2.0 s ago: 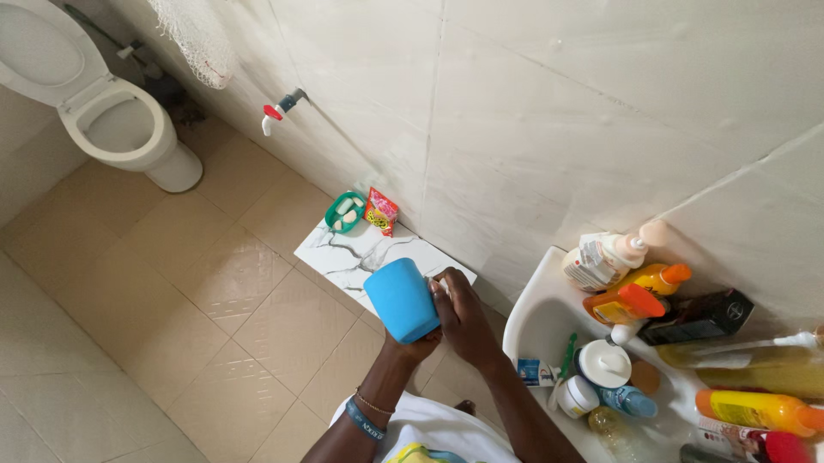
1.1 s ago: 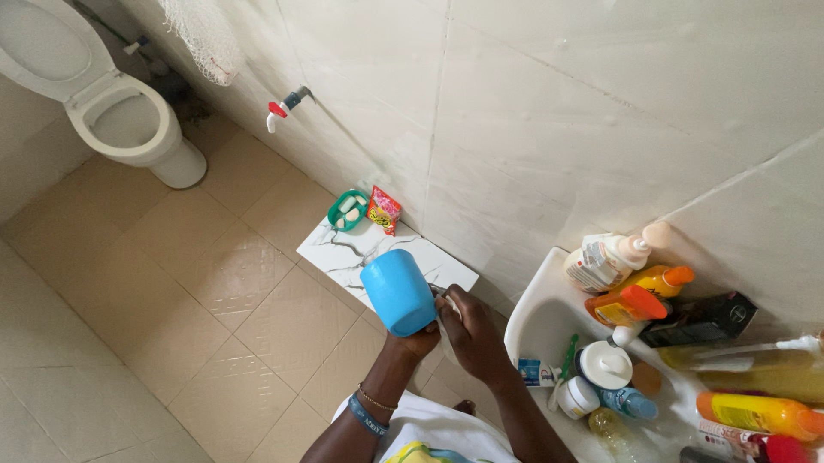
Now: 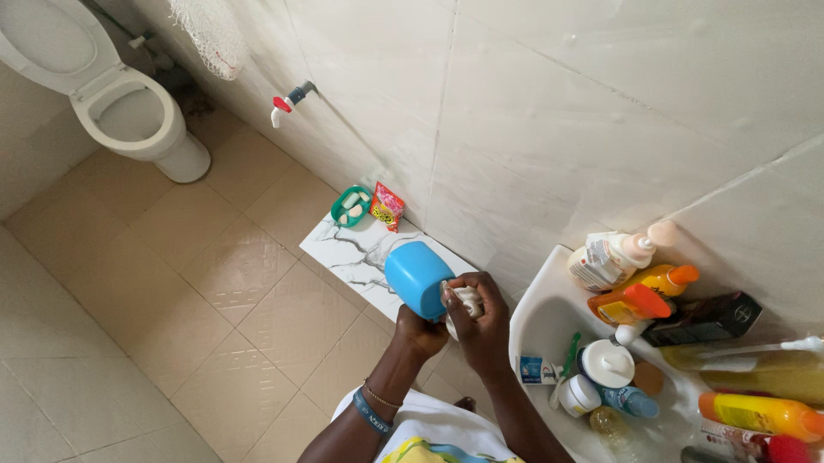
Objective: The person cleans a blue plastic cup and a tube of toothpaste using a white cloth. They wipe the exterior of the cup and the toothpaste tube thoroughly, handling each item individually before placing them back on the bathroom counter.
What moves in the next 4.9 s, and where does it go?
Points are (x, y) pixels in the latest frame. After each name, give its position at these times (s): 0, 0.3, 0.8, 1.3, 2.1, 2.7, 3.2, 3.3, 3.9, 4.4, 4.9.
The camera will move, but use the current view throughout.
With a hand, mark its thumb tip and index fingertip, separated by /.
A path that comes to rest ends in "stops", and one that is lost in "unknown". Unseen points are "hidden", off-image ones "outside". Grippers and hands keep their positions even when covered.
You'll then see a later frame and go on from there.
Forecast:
blue plastic cup: (420, 278) (443, 263) (437, 253) (440, 263) (430, 270) (439, 253) (447, 256) (449, 252) (445, 265) (452, 273) (449, 273)
white cloth: (462, 304) (475, 299) (464, 303) (467, 294) (461, 294) (479, 286) (477, 288) (477, 286) (475, 288) (479, 298) (469, 283)
left hand: (429, 288)/(436, 285) (433, 290)/(440, 290) (423, 286)/(427, 281) (422, 275)/(433, 275) (436, 306)/(449, 269) (458, 293)/(463, 282) (455, 294)/(461, 286) (453, 295)/(461, 286) (448, 297)/(454, 289) (439, 280)/(445, 286) (442, 281)/(446, 295)
right hand: (446, 292)/(452, 288) (462, 287)/(466, 279) (449, 292)/(453, 285) (461, 286)/(464, 270) (452, 291)/(454, 281) (467, 278)/(475, 272) (460, 278)/(466, 277) (459, 276)/(464, 278) (457, 279)/(459, 280) (482, 278)/(478, 276) (459, 278)/(465, 262)

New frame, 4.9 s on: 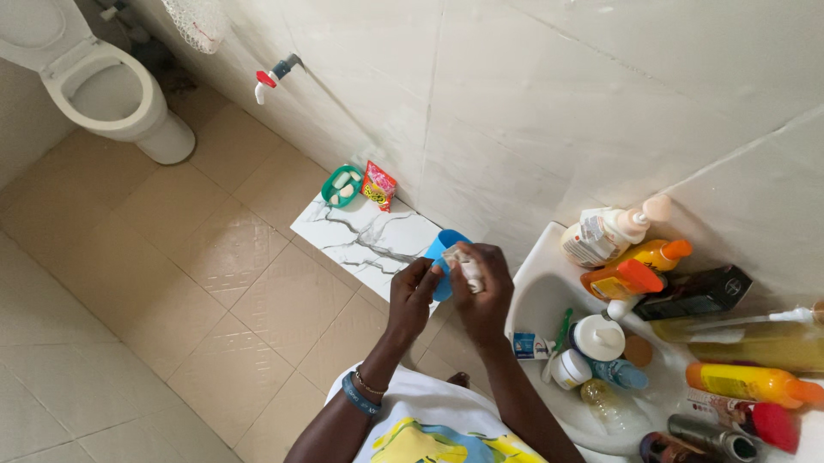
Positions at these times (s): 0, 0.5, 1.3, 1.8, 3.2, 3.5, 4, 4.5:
blue plastic cup: (445, 257) (432, 255) (435, 250) (428, 252) (420, 281) (423, 269) (412, 262) (426, 264)
white cloth: (466, 268) (454, 282) (461, 274) (468, 266) (441, 285) (432, 306) (464, 291) (474, 290)
left hand: (438, 265)/(442, 279) (431, 269)/(434, 274) (433, 269)/(434, 270) (442, 275)/(436, 276) (392, 257)/(402, 274) (374, 255)/(383, 273) (352, 256)/(360, 275) (367, 244)/(370, 267)
right hand: (456, 263)/(462, 247) (437, 271)/(438, 257) (452, 266)/(452, 259) (448, 262)/(455, 251) (427, 279)/(422, 268) (413, 297)/(413, 289) (442, 280)/(448, 272) (480, 268)/(468, 260)

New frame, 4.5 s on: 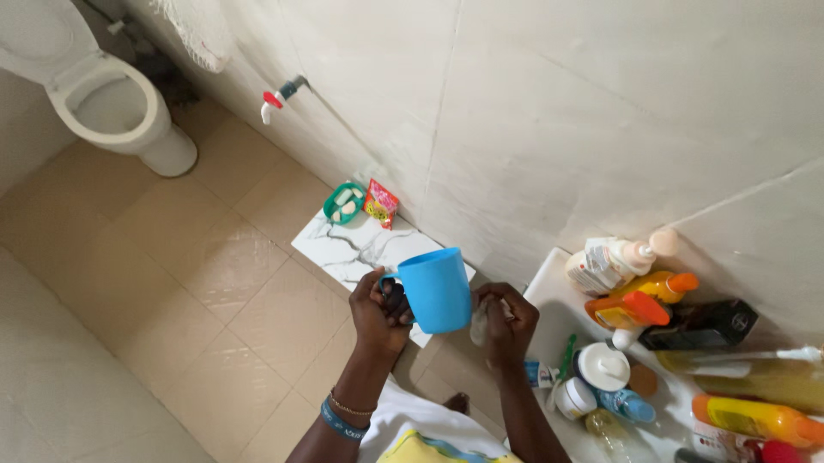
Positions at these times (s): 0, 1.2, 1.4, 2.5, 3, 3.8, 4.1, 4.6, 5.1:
blue plastic cup: (436, 291) (375, 318) (341, 333) (327, 258) (370, 250) (374, 241) (373, 241) (363, 231) (363, 231)
white cloth: (485, 318) (426, 368) (399, 381) (345, 297) (374, 277) (379, 267) (378, 267) (372, 266) (343, 279)
left hand: (377, 270)/(380, 294) (351, 296)/(361, 306) (337, 323)/(346, 316) (307, 284)/(319, 267) (353, 266)/(360, 248) (362, 260)/(364, 238) (362, 262)/(362, 238) (361, 267)/(367, 249) (341, 285)/(353, 275)
right hand: (491, 295)/(479, 287) (385, 359)/(434, 322) (358, 373)/(406, 330) (332, 288)/(359, 274) (367, 269)/(387, 261) (373, 260)/(394, 251) (372, 262)/(398, 253) (365, 264)/(387, 253) (350, 263)/(355, 264)

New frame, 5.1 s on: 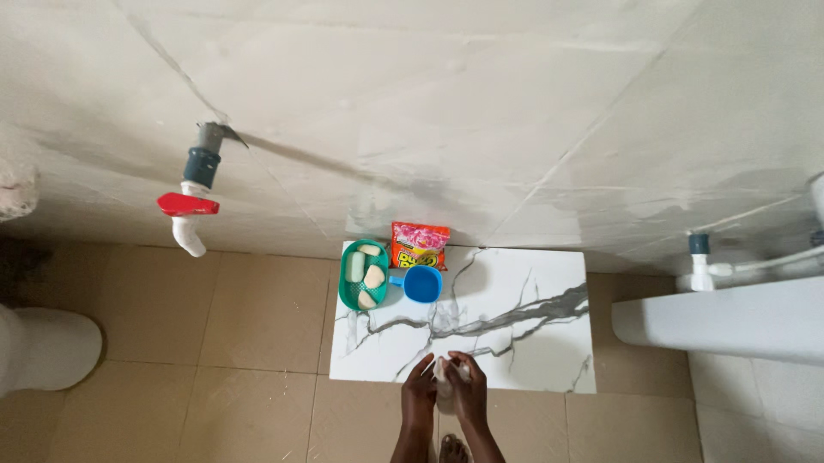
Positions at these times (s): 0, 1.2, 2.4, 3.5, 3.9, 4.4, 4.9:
white cloth: (447, 382) outside outside outside outside outside outside
left hand: (432, 381)/(432, 356) outside outside outside outside outside outside
right hand: (441, 353)/(444, 347) outside outside outside outside outside outside

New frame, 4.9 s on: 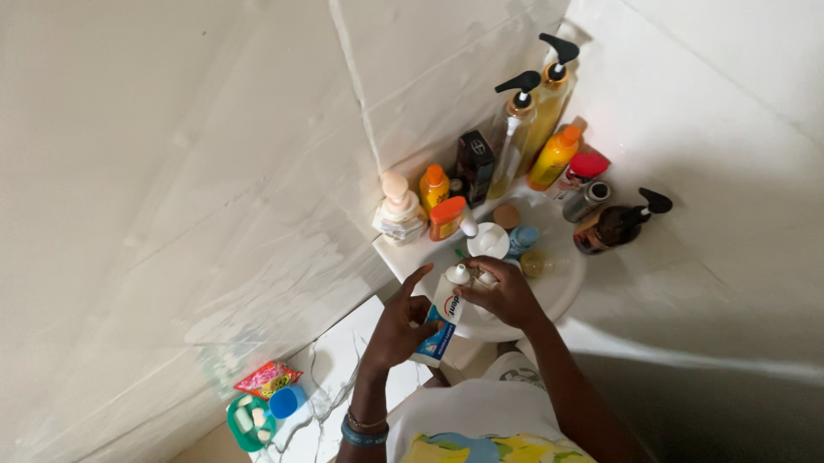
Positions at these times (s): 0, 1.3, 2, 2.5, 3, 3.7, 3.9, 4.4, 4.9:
white cloth: (491, 274) (459, 308) (451, 277) (480, 280) (402, 313) (395, 308) (396, 304) (404, 305) (397, 300)
white and blue toothpaste tube: (443, 316) (437, 322) (442, 323) (433, 315) (400, 294) (397, 283) stops
left hand: (443, 326)/(429, 264) (434, 300)/(436, 276) (440, 303)/(443, 287) (402, 290)/(424, 268) (358, 279)/(410, 257) (357, 271)/(410, 252) (350, 267)/(406, 245) stops
right hand: (458, 293)/(462, 268) (443, 315)/(440, 305) (446, 279)/(453, 267) (454, 271)/(465, 261) (421, 347)/(397, 313) (416, 334)/(390, 302) (415, 323)/(387, 297) (420, 324)/(388, 302) (412, 324)/(386, 291)

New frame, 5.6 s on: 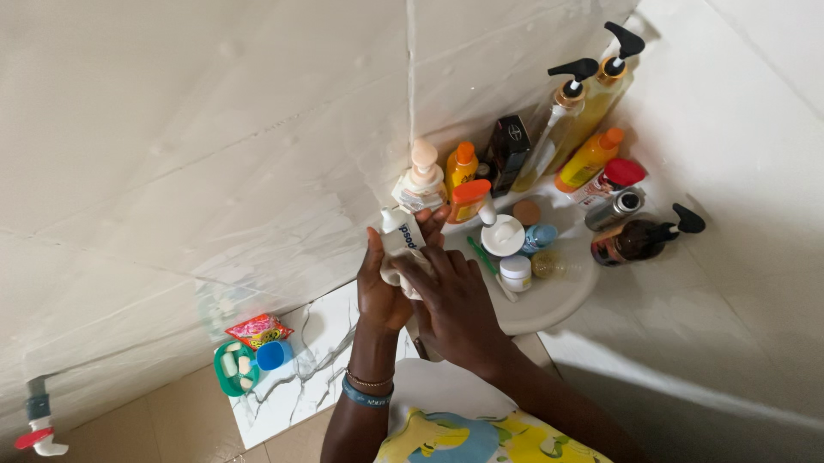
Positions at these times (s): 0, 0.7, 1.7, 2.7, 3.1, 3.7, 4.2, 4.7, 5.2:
white cloth: (404, 273) (435, 268) (407, 287) (436, 264) (435, 274) (442, 280) (439, 290) (435, 296) (453, 274)
white and blue toothpaste tube: (407, 247) (428, 251) (387, 245) (393, 227) (397, 230) (396, 233) (387, 239) (395, 232) (417, 226)
left hand: (368, 230)/(427, 213) (393, 227)/(452, 213) (354, 229)/(384, 203) (387, 241)/(430, 221) (382, 234)/(434, 204) (381, 238)/(430, 220) (376, 243)/(425, 234) (363, 248)/(441, 235) (383, 242)/(443, 220)
right hand: (418, 303)/(395, 258) (434, 287)/(424, 262) (401, 296)/(394, 275) (420, 264)/(428, 238) (436, 278)/(426, 263) (445, 284)/(438, 265) (442, 293)/(428, 278) (429, 291)/(421, 281) (446, 265)/(445, 256)

